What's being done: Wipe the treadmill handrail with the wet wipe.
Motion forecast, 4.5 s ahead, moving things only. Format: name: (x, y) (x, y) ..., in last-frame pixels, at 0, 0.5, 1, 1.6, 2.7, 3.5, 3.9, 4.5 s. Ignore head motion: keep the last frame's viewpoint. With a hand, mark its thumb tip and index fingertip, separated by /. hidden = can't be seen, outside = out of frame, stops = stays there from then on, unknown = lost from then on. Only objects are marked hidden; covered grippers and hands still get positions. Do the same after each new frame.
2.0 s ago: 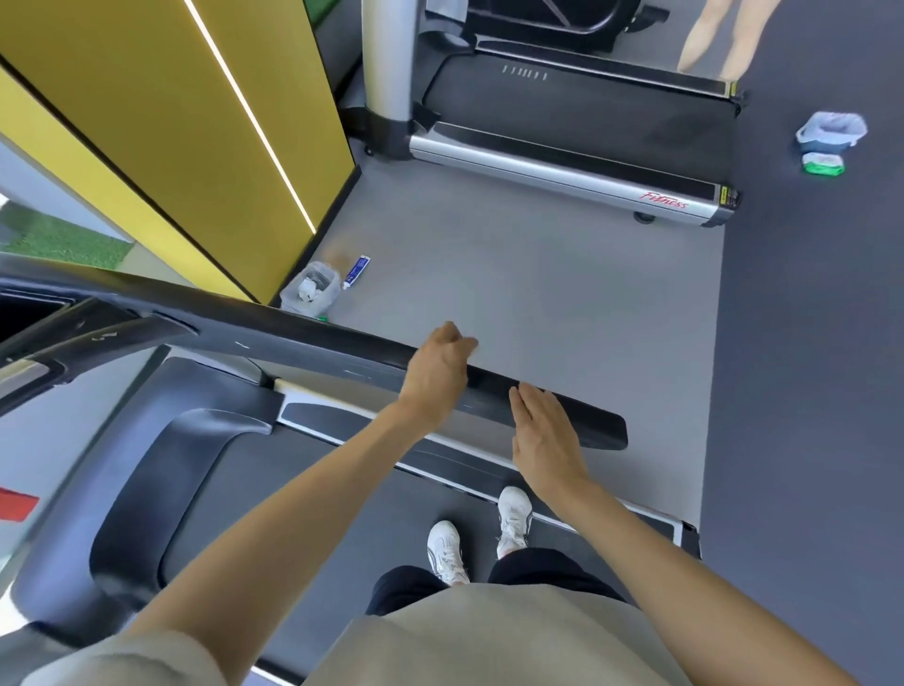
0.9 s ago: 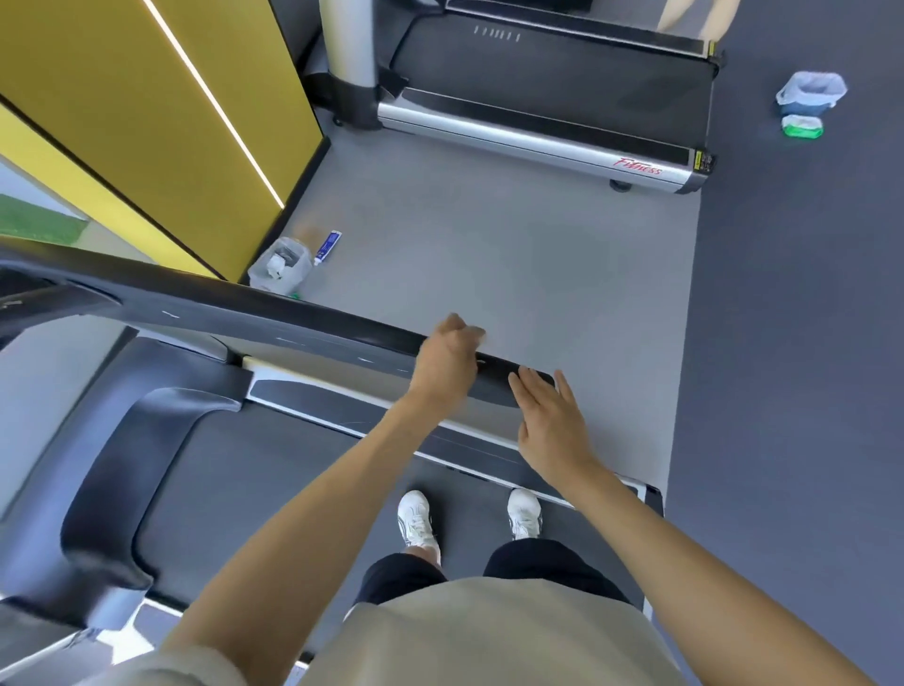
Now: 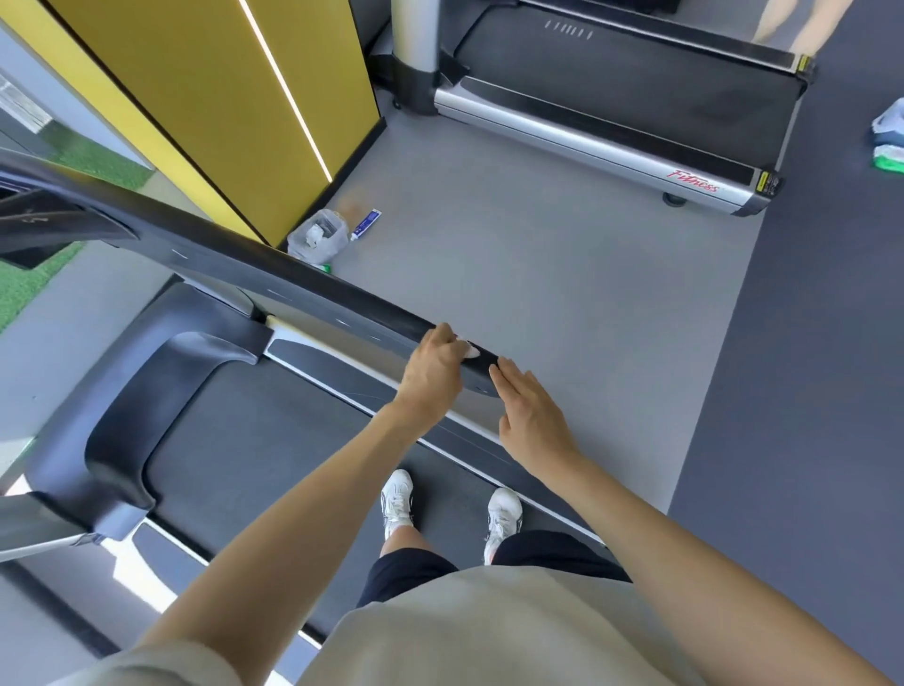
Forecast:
white wet wipe: (472, 351) (494, 366) (507, 373) hidden hidden (504, 418) (527, 400) (517, 389)
left hand: (440, 361)/(464, 352) (461, 369)/(483, 366) (473, 378)/(496, 376) (474, 371)/(494, 359) (483, 391)/(484, 406) (505, 417)/(497, 414) (529, 402)/(533, 390) (509, 409)/(515, 393)
right hand: (518, 427)/(499, 377) (526, 395)/(498, 367) (537, 401)/(504, 378) (547, 409)/(535, 401) (569, 420)/(561, 392) (552, 374)/(503, 343) (549, 377)/(496, 342) (557, 371)/(503, 357)

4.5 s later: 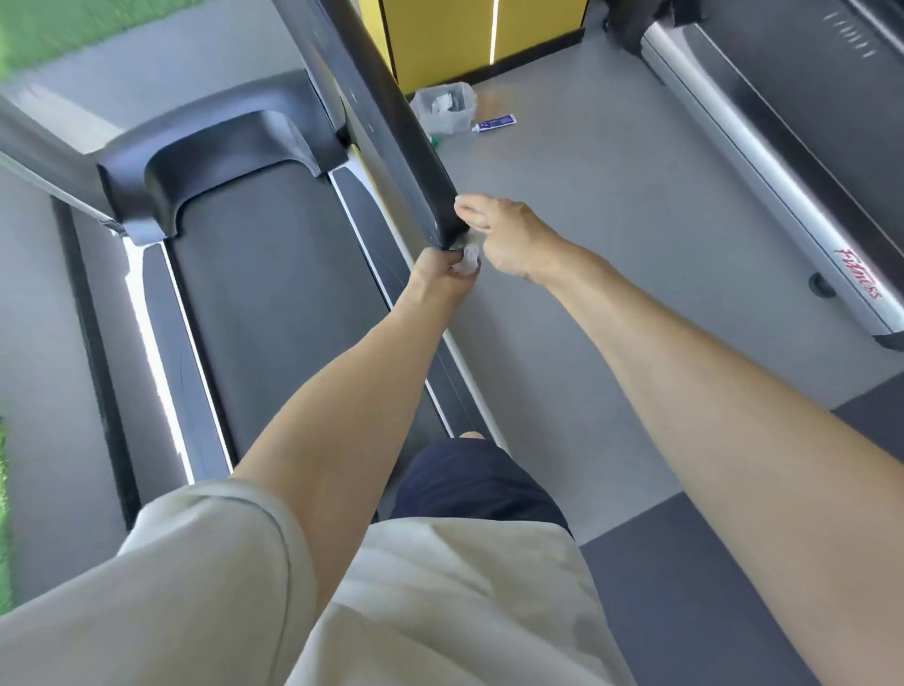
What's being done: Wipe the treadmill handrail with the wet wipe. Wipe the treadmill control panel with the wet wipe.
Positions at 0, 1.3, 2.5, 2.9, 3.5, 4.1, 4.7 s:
white wet wipe: (468, 260) (402, 191) (45, 12) outside outside outside outside
left hand: (449, 278)/(461, 259) (403, 224)/(408, 185) outside/(54, 4) outside outside outside outside
right hand: (505, 244)/(465, 200) (515, 216)/(491, 145) outside/(111, 30) outside outside outside outside

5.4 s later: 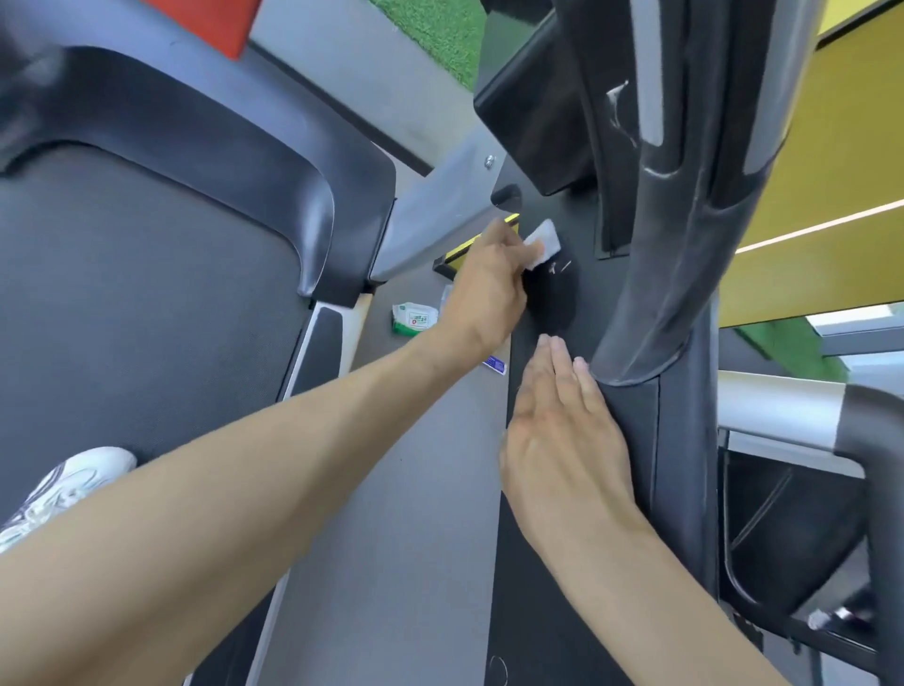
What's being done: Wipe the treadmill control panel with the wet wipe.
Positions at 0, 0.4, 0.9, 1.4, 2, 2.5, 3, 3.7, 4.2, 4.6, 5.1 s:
white wet wipe: (541, 243) (579, 288) (548, 233) (565, 252) (563, 258) (572, 310) (593, 305) (554, 353) (553, 434) (545, 433) (614, 446)
left hand: (527, 271)/(522, 272) (546, 294)/(546, 308) (517, 269)/(537, 250) (518, 336)/(575, 258) (506, 313)/(574, 253) (498, 350)/(590, 303) (523, 343)/(608, 302) (495, 412)/(568, 344) (504, 478)/(563, 411) (469, 493)/(547, 409) (541, 507)/(633, 434)
right hand: (514, 429)/(547, 351) (536, 452)/(553, 400) (530, 450)/(551, 385) (537, 429)/(552, 387) (537, 450)/(554, 392) (514, 430)/(546, 355) (509, 444)/(546, 366) (542, 520)/(608, 434) (538, 554)/(611, 482) (549, 566)/(610, 492) (555, 621)/(625, 542)

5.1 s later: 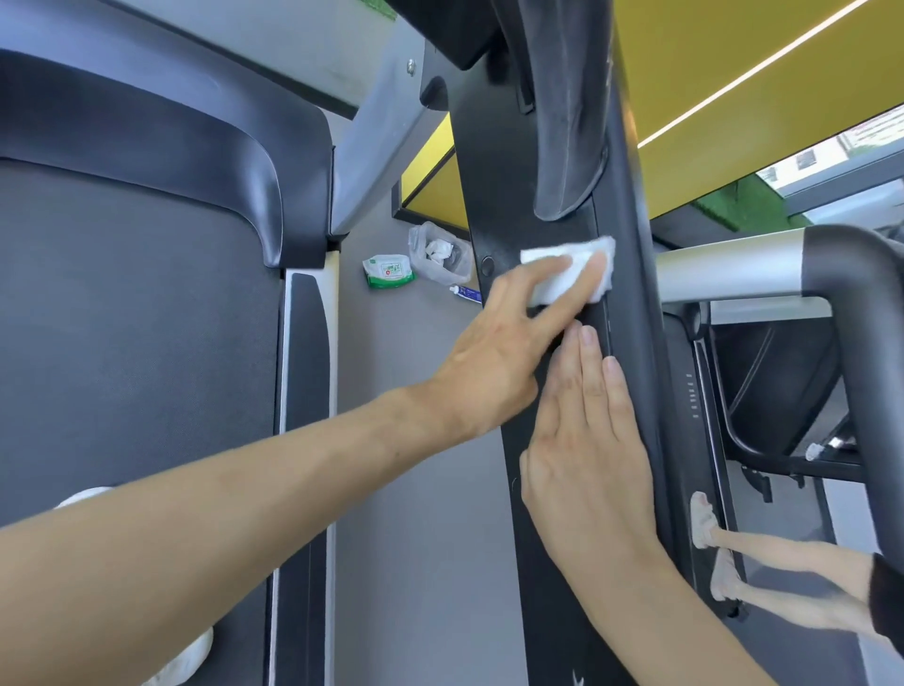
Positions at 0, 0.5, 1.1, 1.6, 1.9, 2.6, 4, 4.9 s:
white wet wipe: (569, 272) (568, 244) (540, 336) (513, 291) (522, 334) (514, 405) (556, 358) (550, 389)
left hand: (520, 342)/(583, 257) (507, 329)/(577, 223) (486, 412)/(547, 311) (471, 369)/(519, 274) (489, 408)/(528, 311) (480, 493)/(520, 395) (488, 453)/(573, 346) (484, 479)/(563, 374)
right hand: (548, 420)/(588, 334) (565, 455)/(582, 373) (571, 459)/(584, 403) (570, 459)/(581, 398) (570, 468)/(579, 410) (573, 451)/(571, 421) (632, 493)/(601, 426) (654, 500)/(589, 444)

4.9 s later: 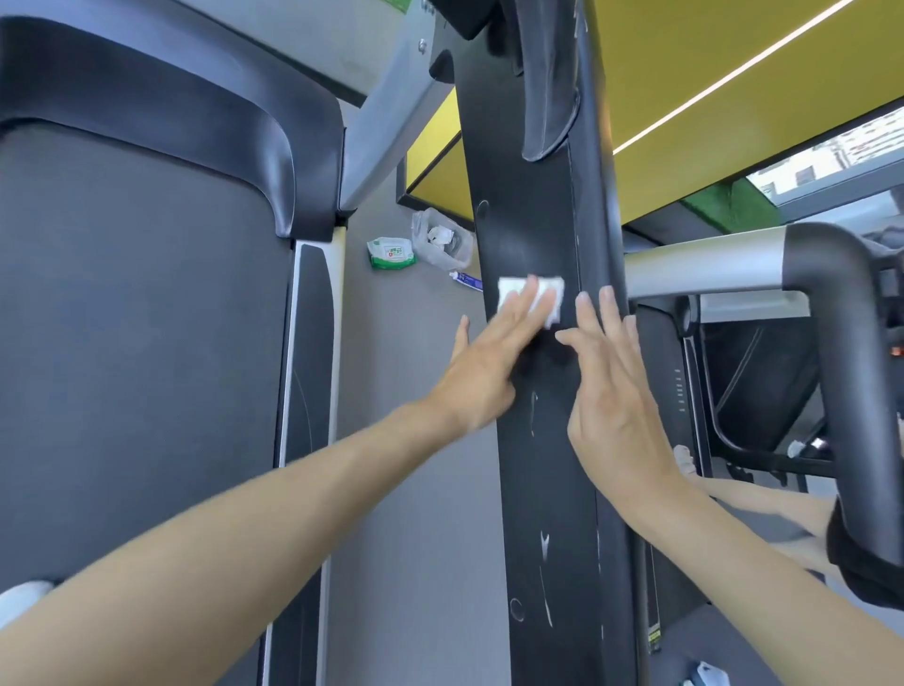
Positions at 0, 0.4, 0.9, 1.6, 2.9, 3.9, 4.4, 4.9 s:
white wet wipe: (531, 301) (528, 380) (513, 362) (527, 463) (535, 443) (548, 328) (551, 334) (561, 419)
left hand: (475, 380)/(542, 287) (470, 459)/(540, 367) (483, 451)/(525, 346) (492, 538)/(541, 454) (484, 520)/(545, 428) (511, 419)/(558, 314) (508, 422)/(562, 321) (513, 504)/(575, 410)
right hand: (607, 371)/(559, 335) (602, 375)/(556, 350) (602, 374)/(568, 329) (601, 377)/(565, 360) (647, 467)/(593, 412) (616, 522)/(596, 481) (615, 520)/(599, 473) (621, 520)/(618, 466)

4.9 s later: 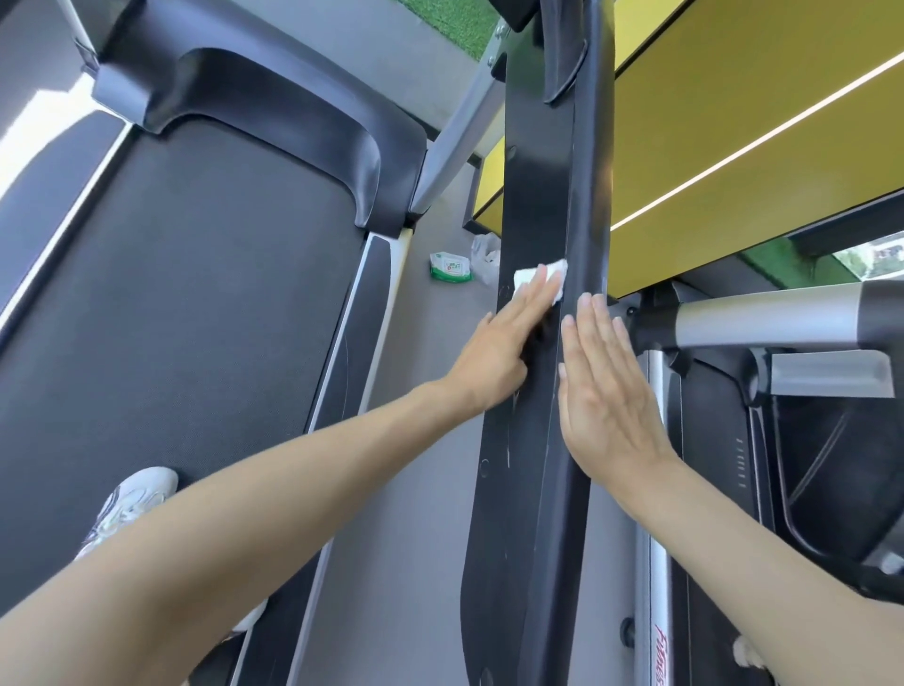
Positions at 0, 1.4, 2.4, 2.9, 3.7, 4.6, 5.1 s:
white wet wipe: (541, 281) (496, 382) (498, 417) (509, 390) (492, 411) (503, 427) (511, 501)
left hand: (493, 359)/(554, 275) (451, 464)/(506, 372) (449, 503)/(505, 406) (463, 475)/(516, 379) (447, 494)/(504, 402) (470, 519)/(521, 422) (453, 603)/(530, 497)
right hand: (579, 360)/(581, 312) (579, 359)/(574, 311) (581, 363)/(574, 315) (579, 362)/(576, 316) (579, 366)/(575, 317) (560, 526)/(556, 460) (527, 583)/(564, 459)

